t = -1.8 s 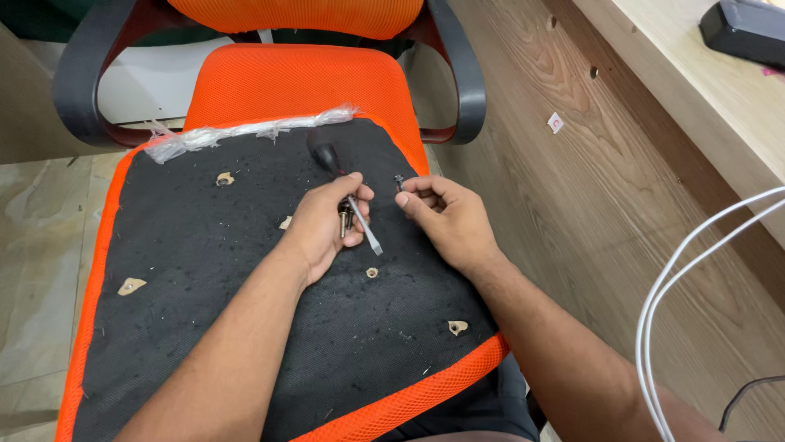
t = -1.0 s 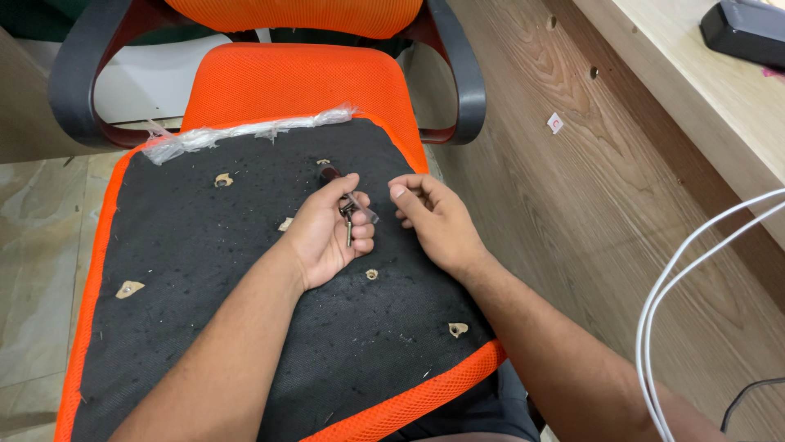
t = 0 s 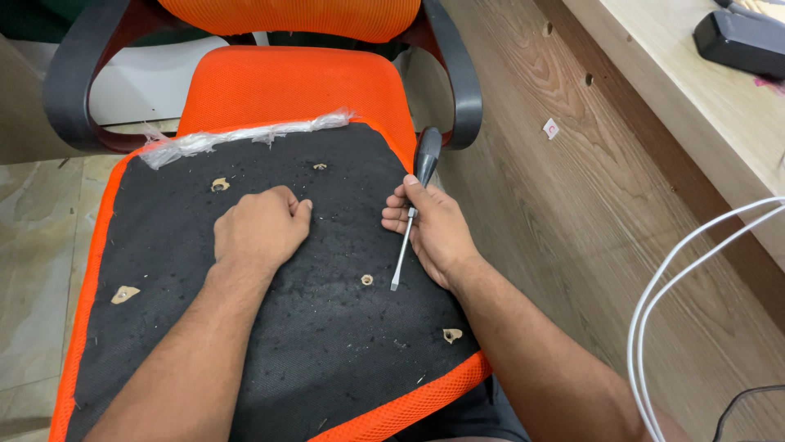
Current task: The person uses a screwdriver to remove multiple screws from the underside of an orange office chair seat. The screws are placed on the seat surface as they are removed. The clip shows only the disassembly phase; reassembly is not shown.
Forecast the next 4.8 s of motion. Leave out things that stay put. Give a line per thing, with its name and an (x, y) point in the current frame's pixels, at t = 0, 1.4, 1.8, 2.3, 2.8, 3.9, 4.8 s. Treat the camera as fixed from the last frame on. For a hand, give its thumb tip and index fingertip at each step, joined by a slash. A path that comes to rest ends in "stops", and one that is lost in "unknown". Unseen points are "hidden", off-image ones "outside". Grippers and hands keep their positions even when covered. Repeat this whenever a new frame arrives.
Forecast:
black-handled flathead screwdriver: (415, 199) (372, 136) (373, 151) (388, 169) (392, 163) (398, 91) (366, 106)
orange-edged seat cushion with black underside: (270, 287) (264, 288) (279, 296) (283, 312) (286, 311) (266, 304) (266, 304)
dark metal screw: (320, 167) (320, 167) (320, 167) (320, 167) (320, 167) (320, 167) (319, 196)
left hand: (308, 205)/(292, 215) (297, 225)/(298, 213) (312, 239)/(313, 224) (315, 252)/(316, 230) (324, 236)/(312, 234) (333, 188)/(340, 172) (340, 184)/(333, 182)
right hand: (415, 179)/(397, 195) (375, 126)/(360, 128) (376, 149)/(359, 153) (389, 167)/(371, 166) (393, 163)/(379, 160) (389, 101)/(388, 85) (345, 145)/(340, 126)

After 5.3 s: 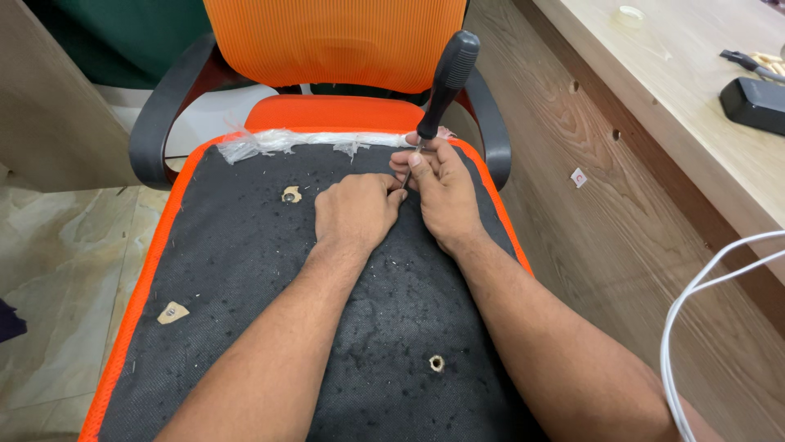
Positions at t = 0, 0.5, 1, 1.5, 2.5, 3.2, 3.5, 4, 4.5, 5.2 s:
right hand: (415, 155)/(407, 140) (412, 159)/(404, 156) (416, 160)/(407, 152) (414, 162)/(404, 155) (414, 163)/(406, 152) (405, 165)/(402, 153) (410, 161)/(405, 150) (411, 162)/(409, 157) (409, 168)/(405, 165) (420, 139)/(435, 129)

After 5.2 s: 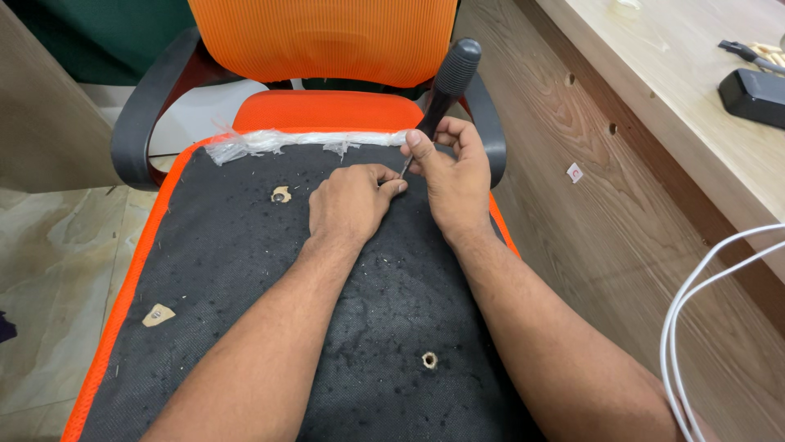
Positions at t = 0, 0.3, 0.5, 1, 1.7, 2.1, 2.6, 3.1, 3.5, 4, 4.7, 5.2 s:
black-handled flathead screwdriver: (433, 118) (440, 120) (440, 119) (437, 117) (427, 116) (432, 117) (415, 118) (415, 117) (425, 118) (432, 117) (419, 117) (429, 118)
left hand: (406, 187)/(394, 184) (380, 192)/(378, 185) (370, 192)/(373, 179) (382, 199)/(370, 174) (391, 204)/(379, 174) (394, 203)/(389, 183) (390, 201)/(388, 181) (388, 202)/(388, 184) (387, 202)/(386, 184) (387, 202)/(387, 187) (397, 203)/(390, 184) (398, 190)/(386, 190)
right hand: (414, 134)/(429, 124) (427, 132)/(433, 122) (429, 133)/(430, 121) (423, 134)/(424, 120) (414, 135)/(417, 114) (425, 135)/(420, 114) (396, 161)/(405, 153) (401, 161)/(398, 154) (403, 162)/(398, 155) (403, 160)/(402, 152) (400, 161)/(393, 158) (400, 157)/(395, 146)

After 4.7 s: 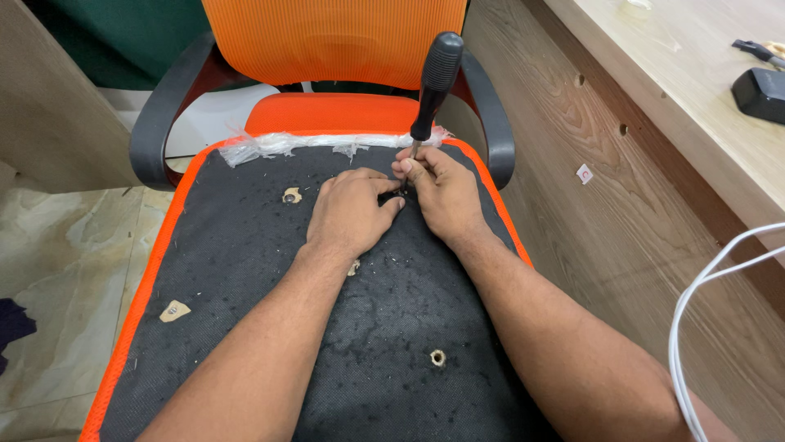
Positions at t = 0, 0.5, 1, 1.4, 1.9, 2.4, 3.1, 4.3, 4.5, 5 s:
black-handled flathead screwdriver: (426, 118) (435, 119) (439, 127) (438, 121) (422, 111) (408, 112) (418, 112) (430, 119) (427, 121) (434, 124)
right hand: (406, 161)/(400, 159) (406, 158)/(402, 147) (420, 139)/(428, 111) (418, 134)/(429, 106) (416, 125)/(417, 114) (405, 155)/(404, 150) (408, 154)/(403, 147) (421, 129)/(414, 119) (419, 137)/(411, 121) (408, 135)/(422, 120)

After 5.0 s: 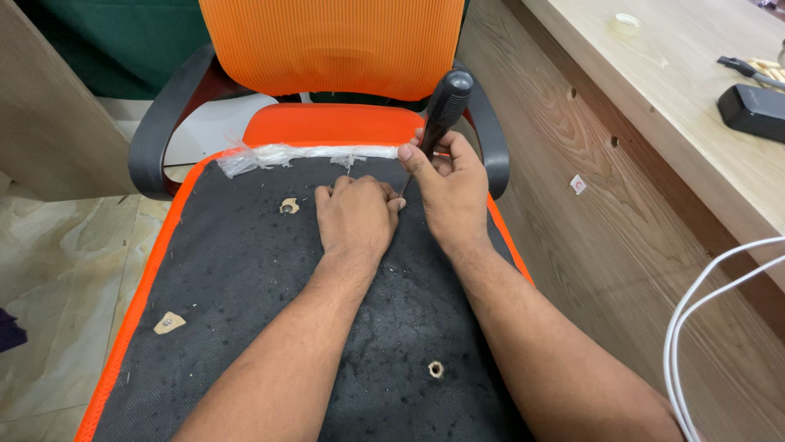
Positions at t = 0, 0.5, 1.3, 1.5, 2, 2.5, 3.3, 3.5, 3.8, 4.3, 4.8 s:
black-handled flathead screwdriver: (430, 139) (441, 136) (416, 138) (416, 137) (426, 135) (431, 135) (445, 135) (453, 137) (435, 132) (438, 116) (441, 119)
left hand: (402, 205)/(389, 207) (402, 203)/(395, 200) (403, 203)/(393, 202) (403, 205)/(392, 204) (401, 206)/(391, 203) (399, 206)/(390, 202) (393, 210)/(390, 198) (390, 211)/(385, 189) (390, 212)/(392, 195) stops
right hand: (406, 149)/(419, 135) (420, 145)/(425, 126) (404, 158)/(418, 134) (405, 155)/(409, 131) (414, 153)/(415, 133) (422, 150)/(421, 130) (437, 150)/(436, 124) (440, 150)/(447, 130) (420, 148)/(426, 124) (428, 111)/(421, 126) (430, 110)/(425, 135)

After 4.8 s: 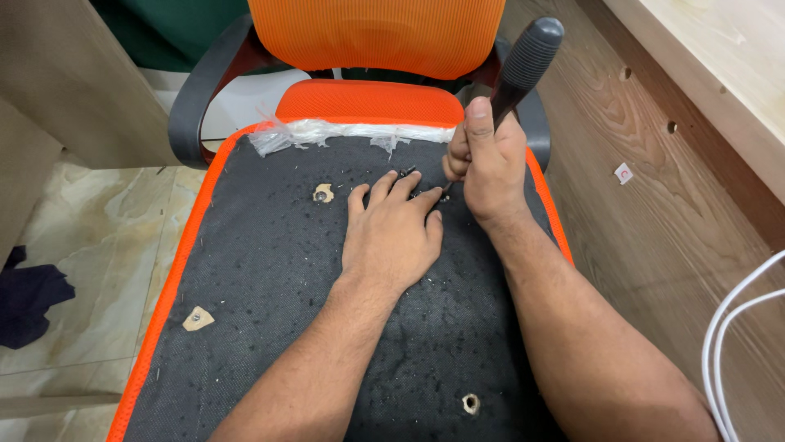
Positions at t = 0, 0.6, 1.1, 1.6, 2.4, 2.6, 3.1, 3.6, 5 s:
black-handled flathead screwdriver: (495, 113) (490, 131) (481, 134) (490, 128) (487, 141) (487, 141) (476, 136) (474, 128) (479, 130)
left hand: (433, 216)/(433, 191) (450, 211)/(436, 200) (443, 208)/(431, 198) (440, 206)/(428, 196) (437, 206)/(425, 201) stops
right hand: (484, 102)/(474, 131) (474, 123)/(469, 155) (458, 78)/(470, 110) (470, 72)/(481, 107) (479, 78)/(495, 89) (478, 67)/(495, 91) (458, 89)/(486, 82) (456, 116)/(472, 100) (437, 188)/(436, 169)

